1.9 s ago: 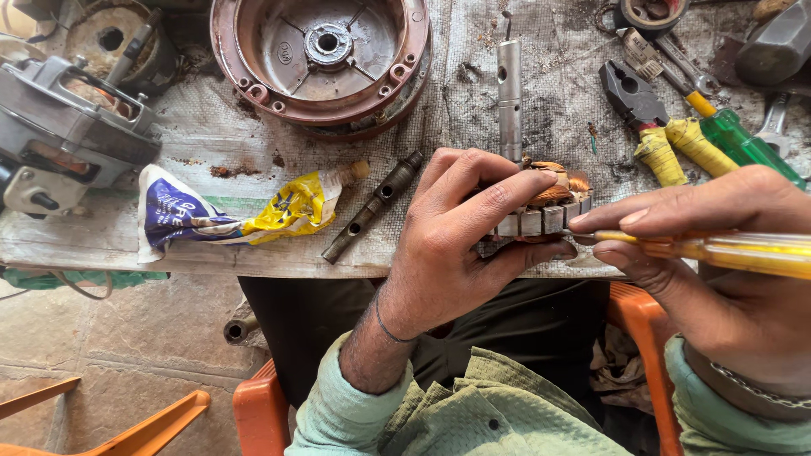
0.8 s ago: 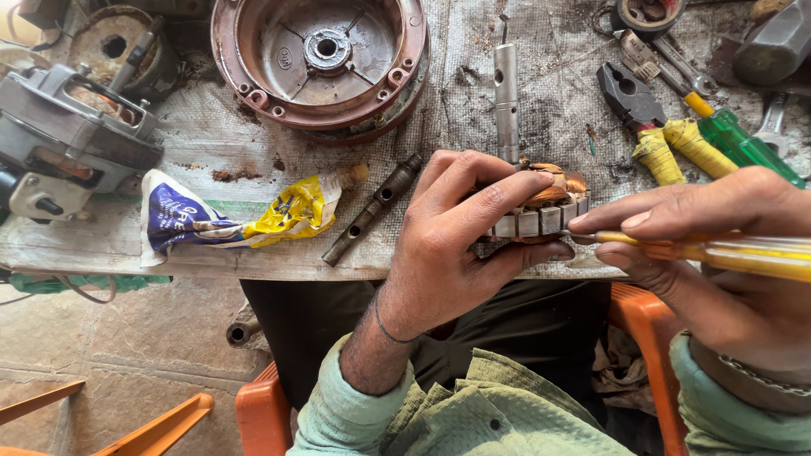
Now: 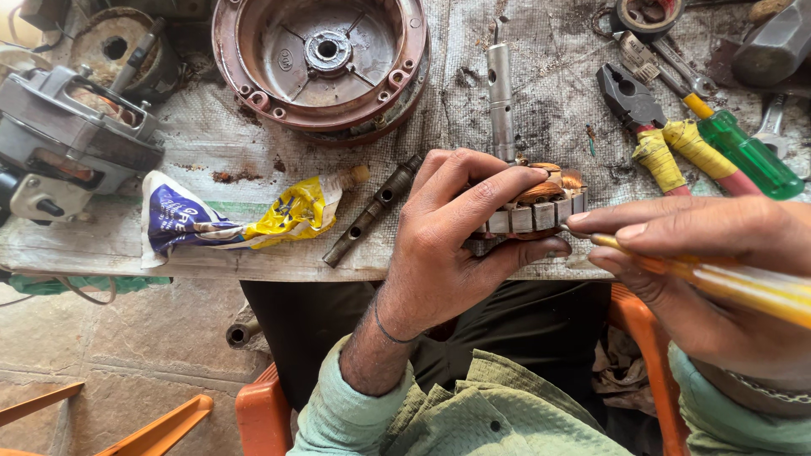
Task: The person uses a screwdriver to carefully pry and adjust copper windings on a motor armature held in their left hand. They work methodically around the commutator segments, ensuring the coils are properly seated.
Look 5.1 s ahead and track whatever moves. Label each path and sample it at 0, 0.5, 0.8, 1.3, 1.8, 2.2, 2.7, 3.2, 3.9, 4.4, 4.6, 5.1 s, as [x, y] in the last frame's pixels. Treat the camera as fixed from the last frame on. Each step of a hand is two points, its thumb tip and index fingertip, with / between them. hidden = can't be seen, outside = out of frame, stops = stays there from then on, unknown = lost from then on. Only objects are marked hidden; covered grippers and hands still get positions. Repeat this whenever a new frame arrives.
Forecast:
copper-wound motor armature with steel shaft: [532, 205] [528, 206] [531, 207] [535, 208] [539, 210] [543, 212] [541, 210] [538, 206] [539, 203] [542, 205] [540, 202] [540, 185]
yellow-handled screwdriver: [716, 275] [723, 240] [714, 280] [713, 260] [696, 280] [661, 317] [652, 317] [727, 349] [697, 314] [698, 304] [700, 269] [729, 175]
left hand: [559, 253]/[538, 174] [556, 253]/[535, 176] [557, 251]/[538, 176] [560, 253]/[545, 180] [550, 254]/[545, 184] [546, 250]/[553, 185] [544, 246]/[549, 180] [566, 247]/[552, 172] [554, 245]/[548, 175] [551, 246]/[549, 178] [552, 241]/[545, 171] [552, 224]/[521, 162]
right hand: [613, 255]/[641, 217] [623, 233]/[636, 203] [616, 263]/[631, 230] [613, 259]/[632, 228] [568, 257]/[596, 230] [568, 253]/[576, 234] [561, 263]/[572, 236] [585, 287]/[624, 258] [586, 271]/[593, 243] [578, 250]/[608, 231] [580, 233]/[606, 215] [650, 180]/[667, 183]

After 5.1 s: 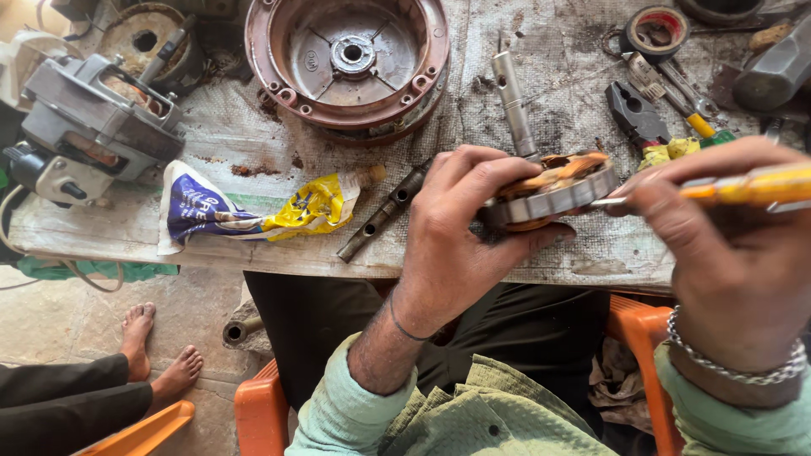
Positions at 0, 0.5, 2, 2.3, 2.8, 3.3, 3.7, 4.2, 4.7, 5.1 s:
copper-wound motor armature with steel shaft: [547, 194] [536, 206] [562, 214] [554, 210] [555, 209] [551, 210] [549, 206] [545, 204] [550, 210] [549, 211]
yellow-handled screwdriver: [729, 191] [721, 279] [693, 304] [685, 289] [682, 320] [657, 323] [743, 334] [710, 302] [719, 314] [724, 268]
left hand: [557, 232]/[531, 171] [564, 234]/[542, 178] [565, 253]/[576, 188] [564, 243]/[566, 181] [567, 239]/[564, 179] [562, 239]/[561, 179] [573, 232]/[559, 175] [559, 236]/[552, 174] [566, 244]/[561, 178] [563, 247]/[563, 182]
right hand: [653, 194]/[669, 197] [663, 270]/[699, 247] [587, 265]/[608, 235] [575, 263]/[598, 223] [616, 291]/[641, 250] [605, 289]/[626, 242] [660, 303]/[685, 268] [662, 285]/[666, 261] [631, 279]/[634, 259] [656, 269]/[656, 245]

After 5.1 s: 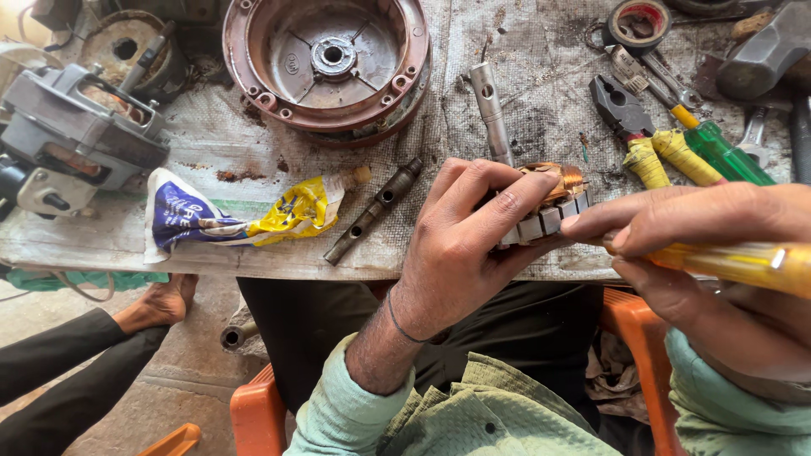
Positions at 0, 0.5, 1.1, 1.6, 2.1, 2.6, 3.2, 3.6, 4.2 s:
yellow-handled screwdriver: [710, 258] [675, 300] [663, 283] [656, 262] [657, 280] [661, 284] [712, 269] [700, 279] [706, 274]
right hand: [644, 262]/[643, 238] [584, 285]/[584, 247] [603, 285]/[598, 232] [603, 266]/[603, 217] [596, 265]/[620, 217] [595, 294]/[608, 240] [668, 271]/[670, 240] [638, 271]/[633, 238] [691, 277]/[655, 246]

